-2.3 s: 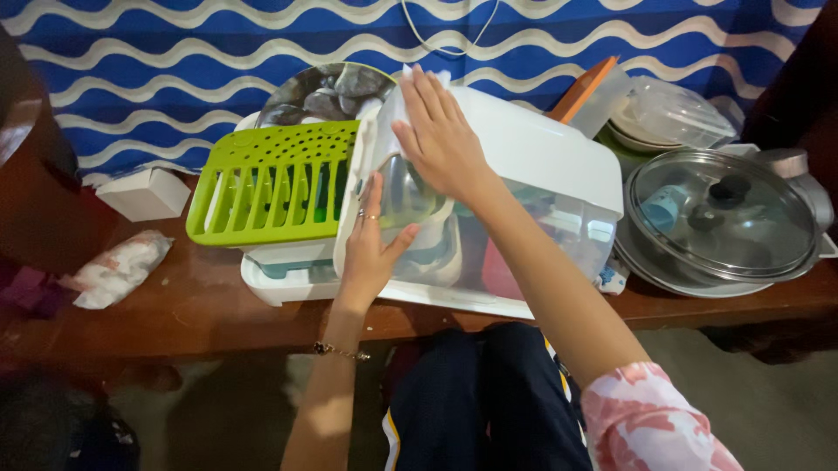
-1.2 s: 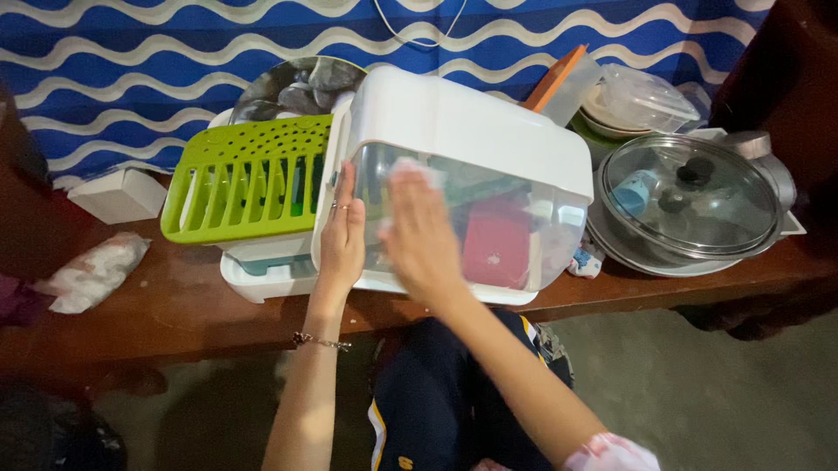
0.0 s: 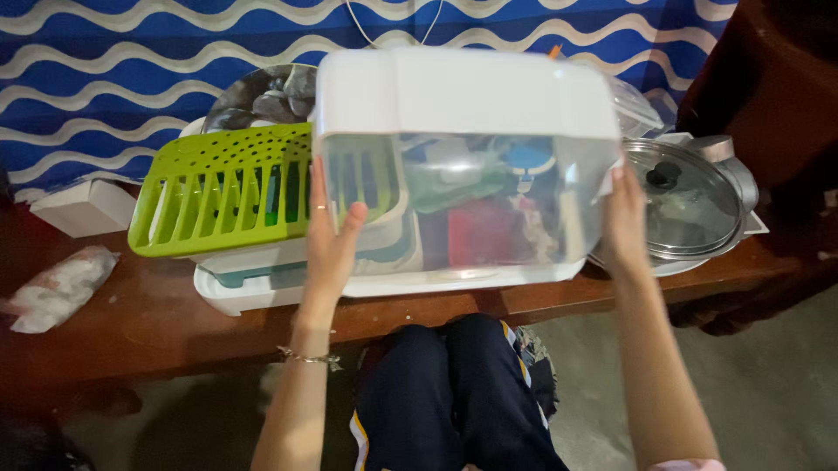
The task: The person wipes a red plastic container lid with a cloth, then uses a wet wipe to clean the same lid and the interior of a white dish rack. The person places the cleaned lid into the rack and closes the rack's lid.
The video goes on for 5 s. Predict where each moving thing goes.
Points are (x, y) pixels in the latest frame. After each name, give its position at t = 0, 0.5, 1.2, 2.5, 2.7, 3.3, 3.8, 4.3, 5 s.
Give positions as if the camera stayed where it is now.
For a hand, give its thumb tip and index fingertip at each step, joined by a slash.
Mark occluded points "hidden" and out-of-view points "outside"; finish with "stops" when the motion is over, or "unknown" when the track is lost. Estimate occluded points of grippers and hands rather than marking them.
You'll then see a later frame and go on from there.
white dish rack cover with clear lid: (463, 170) (514, 146) (520, 120) (511, 125) (507, 125) (509, 124) (502, 122) (505, 123) (513, 121)
white wet wipe: (610, 178) (654, 157) (655, 80) (500, 207) (517, 209) (461, 227) (549, 216) (456, 240) (436, 231)
left hand: (363, 207)/(317, 160) (415, 184)/(373, 143) (414, 123)/(385, 104) (418, 140)/(373, 115) (433, 179)/(375, 134) (420, 173)/(377, 138) (412, 170)/(372, 137) (413, 170)/(373, 135) (419, 164)/(379, 130)
right hand: (617, 170)/(613, 151) (660, 143)/(659, 116) (617, 108)/(635, 71) (488, 233)/(482, 209) (508, 229)/(502, 208) (455, 258)/(448, 236) (528, 240)/(530, 211) (456, 255)/(446, 235) (416, 263)/(416, 230)

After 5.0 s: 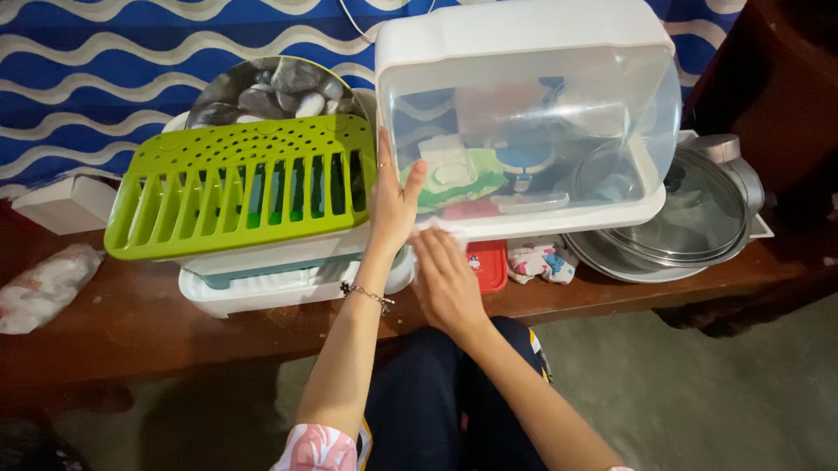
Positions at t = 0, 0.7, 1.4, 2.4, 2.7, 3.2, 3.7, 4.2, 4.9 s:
white dish rack cover with clear lid: (526, 118) (526, 116) (525, 108) (521, 104) stops
white wet wipe: (440, 235) (425, 226) (437, 225) (399, 158) (397, 190) (400, 205) (387, 169) (400, 205) (404, 203)
left hand: (423, 164)/(380, 126) (421, 141)/(380, 113) (368, 72)/(379, 89) (400, 229)/(374, 192) (392, 224)/(376, 186) (408, 225)/(388, 193) (407, 181)/(383, 156) (389, 237)/(395, 210) (393, 235)/(405, 241)
right hand: (418, 270)/(419, 235) (419, 269)/(414, 233) (434, 261)/(425, 231) (390, 185)/(383, 152) (400, 220)/(389, 192) (471, 237)/(480, 204) (467, 237)/(478, 208) (452, 232)/(455, 189) (422, 255)/(399, 213)

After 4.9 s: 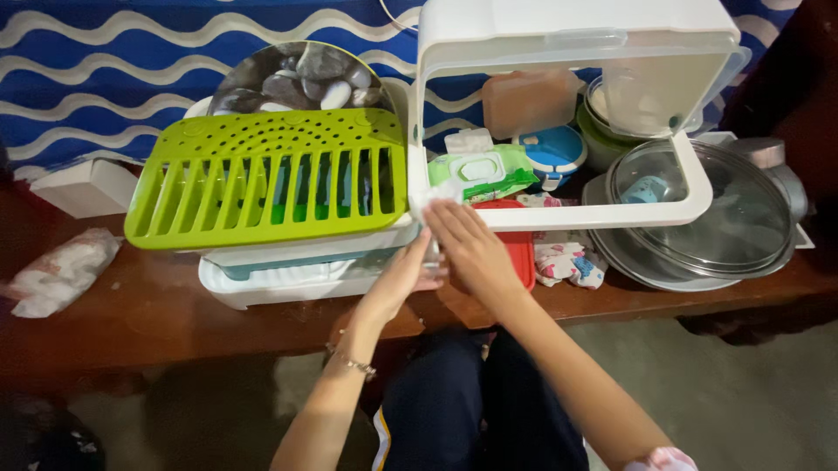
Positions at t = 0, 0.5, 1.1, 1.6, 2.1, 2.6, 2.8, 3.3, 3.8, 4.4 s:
white dish rack cover with clear lid: (568, 105) (559, 111) (553, 110) (548, 109) (549, 109) (545, 107) (546, 107) (559, 115) (556, 110) (554, 108)
white wet wipe: (439, 201) (594, 206) (529, 204) (643, 206) (526, 206) (684, 183) (671, 151) (697, 200) (671, 164) (674, 224)
left hand: (424, 234)/(434, 239) (426, 205)/(452, 201) (425, 205)/(448, 201) (422, 203)/(444, 200) (423, 203)/(445, 201) (419, 204)/(440, 203) stops
right hand: (453, 255)/(433, 211) (585, 246)/(580, 210) (532, 249)/(522, 210) (633, 249)/(630, 209) (520, 252)/(517, 216) (669, 204)/(669, 182) (659, 174)/(656, 150) (677, 232)/(679, 203) (669, 172)/(674, 157) (658, 250)/(665, 220)

